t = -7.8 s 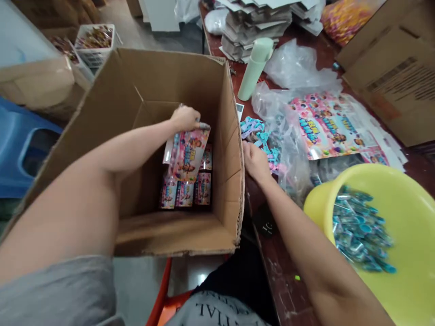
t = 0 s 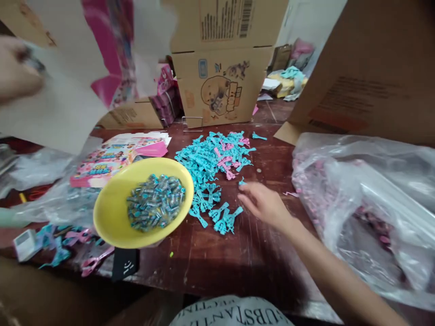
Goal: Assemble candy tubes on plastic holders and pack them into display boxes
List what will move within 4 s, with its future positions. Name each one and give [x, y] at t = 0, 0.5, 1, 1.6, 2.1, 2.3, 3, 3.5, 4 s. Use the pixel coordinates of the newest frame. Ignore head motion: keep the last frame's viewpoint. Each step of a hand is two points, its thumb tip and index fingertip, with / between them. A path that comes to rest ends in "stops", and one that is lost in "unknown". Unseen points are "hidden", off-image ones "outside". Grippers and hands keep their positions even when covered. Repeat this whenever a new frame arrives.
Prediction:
printed folding display box with tall header: hidden [293, 136] [336, 231] [328, 285] [327, 288] [311, 258] [310, 274] [330, 279] [342, 229]
right hand: [240, 195]/[240, 185] outside/[394, 78] outside [331, 273]/[337, 286] [401, 311]/[376, 290] outside [347, 278]/[342, 274] outside/[387, 310] [360, 312]/[348, 289]

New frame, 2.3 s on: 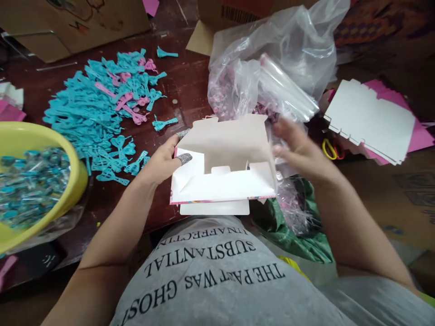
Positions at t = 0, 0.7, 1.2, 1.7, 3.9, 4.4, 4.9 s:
printed folding display box with tall header: [224, 168] [217, 181] [219, 185] [223, 138] [221, 156] [200, 156] [200, 156]
pink and white cardboard insert: [370, 120] [370, 120] [370, 120] [370, 120] [370, 120] [415, 109] [413, 114]
left hand: [193, 158]/[194, 136] [152, 197]/[159, 198] [204, 182]/[193, 167] [235, 181]/[236, 174] unknown
right hand: [274, 148]/[281, 112] [234, 169]/[235, 168] [255, 180]/[249, 176] [236, 187]/[226, 176] [245, 165]/[244, 171] [336, 122]/[338, 108] [380, 117]/[373, 121]

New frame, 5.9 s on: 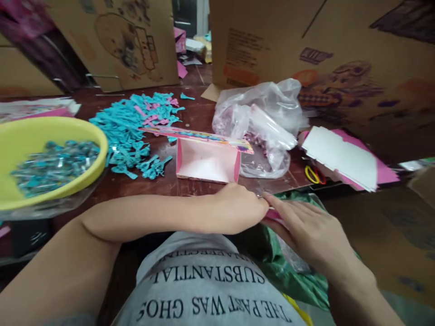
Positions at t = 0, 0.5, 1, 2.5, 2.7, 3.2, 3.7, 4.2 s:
pink and white cardboard insert: [273, 215] [139, 198] [93, 235] [89, 193] [93, 195] [103, 196] [58, 197] [67, 211]
left hand: [250, 213]/[254, 209] [119, 193]/[120, 183] [96, 198]/[103, 186] [122, 182]/[133, 188] [123, 184]/[131, 189] [123, 188]/[128, 190] [93, 207]/[103, 207] [55, 220]/[36, 223]
right hand: [270, 218]/[270, 200] [187, 224]/[176, 211] [122, 181]/[131, 175] [108, 183]/[129, 183] [111, 183]/[129, 179] [125, 185]/[134, 185] [107, 179]/[122, 175] [156, 173]/[161, 166]

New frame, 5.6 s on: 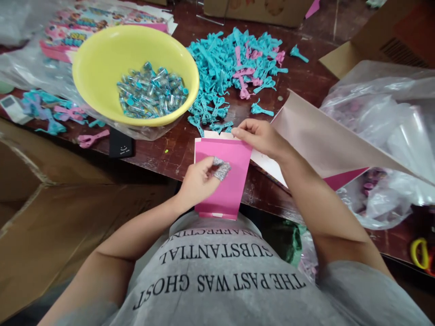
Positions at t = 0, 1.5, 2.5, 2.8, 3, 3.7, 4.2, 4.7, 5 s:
pink and white cardboard insert: [222, 177] [229, 177] [237, 181] [241, 180] [241, 180] [240, 179] [289, 175] [348, 171] [314, 170]
left hand: [226, 166]/[222, 164] [224, 158]/[225, 159] [236, 161]/[228, 159] [239, 162]/[231, 160] [237, 161]/[228, 160] [236, 155]/[227, 157] unknown
right hand: [229, 133]/[237, 138] [231, 153]/[231, 153] [242, 154]/[238, 156] [245, 157]/[241, 157] [241, 155]/[243, 157] [235, 151]/[244, 159] [234, 164]/[223, 147] [391, 194]/outside [344, 193]/[376, 180]

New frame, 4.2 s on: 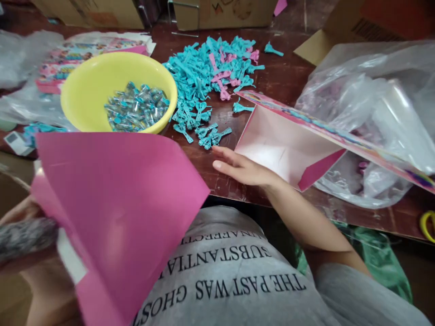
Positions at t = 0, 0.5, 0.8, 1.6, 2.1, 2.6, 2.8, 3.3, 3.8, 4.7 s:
printed folding display box with tall header: [292, 145] [292, 145] [292, 145] [292, 145] [292, 145] [292, 145] [292, 145] [292, 145] [309, 129] [315, 111]
pink and white cardboard insert: [262, 167] [315, 154] [295, 159] [291, 160] [275, 161] [284, 157] [279, 158] [278, 160] [279, 164] [272, 163]
right hand: [211, 164]/[205, 150] [363, 171]/[434, 148] [328, 177]/[357, 160] [325, 167]/[358, 155] [294, 138]/[290, 145] [316, 156]/[330, 142] [315, 160]/[327, 146] [301, 143]/[301, 139] [296, 138]/[294, 152] [309, 133]/[301, 148]

